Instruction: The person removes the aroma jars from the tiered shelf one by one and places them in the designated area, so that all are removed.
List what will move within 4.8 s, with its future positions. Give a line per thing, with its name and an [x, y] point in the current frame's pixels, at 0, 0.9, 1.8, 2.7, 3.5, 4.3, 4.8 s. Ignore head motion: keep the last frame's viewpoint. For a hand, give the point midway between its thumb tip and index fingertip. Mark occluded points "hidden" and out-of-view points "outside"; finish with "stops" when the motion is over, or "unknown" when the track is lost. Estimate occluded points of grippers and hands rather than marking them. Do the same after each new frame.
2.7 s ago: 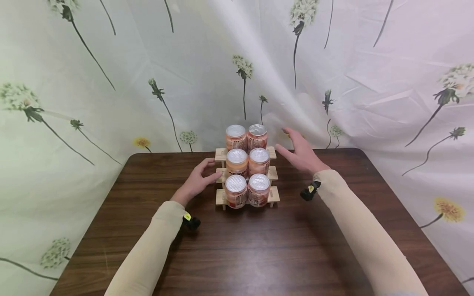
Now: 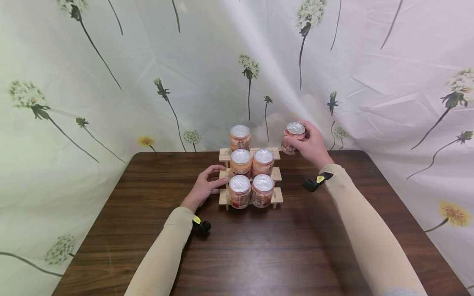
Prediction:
orange aroma jar with silver lid: [293, 138] [296, 156] [290, 166] stops
right hand: [279, 132] [283, 151] [277, 162] [279, 154] [261, 130] [234, 129] [230, 130]

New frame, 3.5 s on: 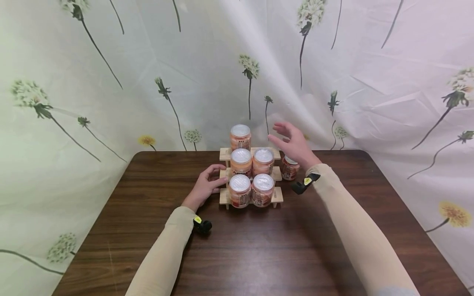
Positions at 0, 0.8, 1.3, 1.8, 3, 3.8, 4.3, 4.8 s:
orange aroma jar with white lid: [240, 136] [240, 136] [240, 136] [241, 136] [252, 126] [285, 127] [301, 135] [313, 141]
right hand: [261, 130] [234, 129] [231, 129] [227, 133] [240, 119] [273, 117] [289, 126] [301, 134]

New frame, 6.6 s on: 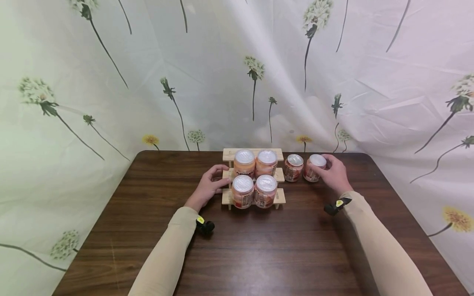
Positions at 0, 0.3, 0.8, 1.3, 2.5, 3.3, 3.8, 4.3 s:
orange aroma jar with white lid: [267, 162] [267, 162] [267, 162] [267, 162] [267, 162] [267, 162] [273, 161] [284, 160]
right hand: [305, 160] [304, 161] [304, 161] [306, 153] [255, 156] [254, 158] [261, 156] [273, 153]

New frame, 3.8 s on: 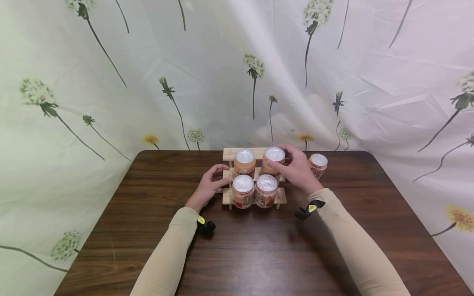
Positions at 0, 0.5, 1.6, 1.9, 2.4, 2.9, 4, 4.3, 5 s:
orange aroma jar with white lid: [273, 160] [285, 160] [301, 170] [299, 176] [298, 183] [298, 184] [294, 186] stops
right hand: [261, 155] [274, 153] [290, 162] [288, 168] [286, 175] [287, 178] [290, 167] [279, 158] [243, 158]

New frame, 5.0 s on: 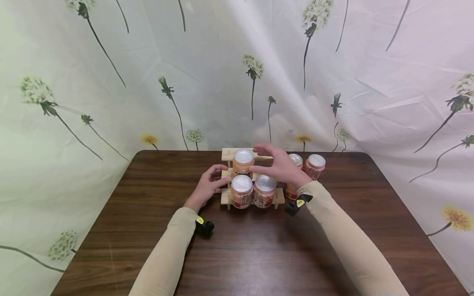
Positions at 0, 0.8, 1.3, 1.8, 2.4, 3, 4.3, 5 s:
orange aroma jar with white lid: [243, 162] [244, 161] [244, 161] [249, 158] [262, 153] [282, 154] [326, 163] [324, 175]
right hand: [242, 158] [231, 159] [232, 159] [236, 156] [250, 147] [269, 145] [315, 154] [314, 166]

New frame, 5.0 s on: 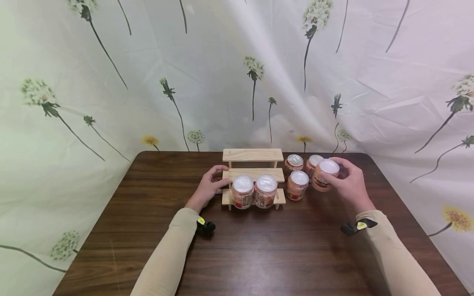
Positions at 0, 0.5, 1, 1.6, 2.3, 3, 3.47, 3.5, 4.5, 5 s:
orange aroma jar with white lid: [325, 175] [322, 183] stops
right hand: [315, 167] [311, 175] [309, 178] [309, 178] [311, 178] [279, 175] [257, 183] [256, 183] [253, 186] [260, 188]

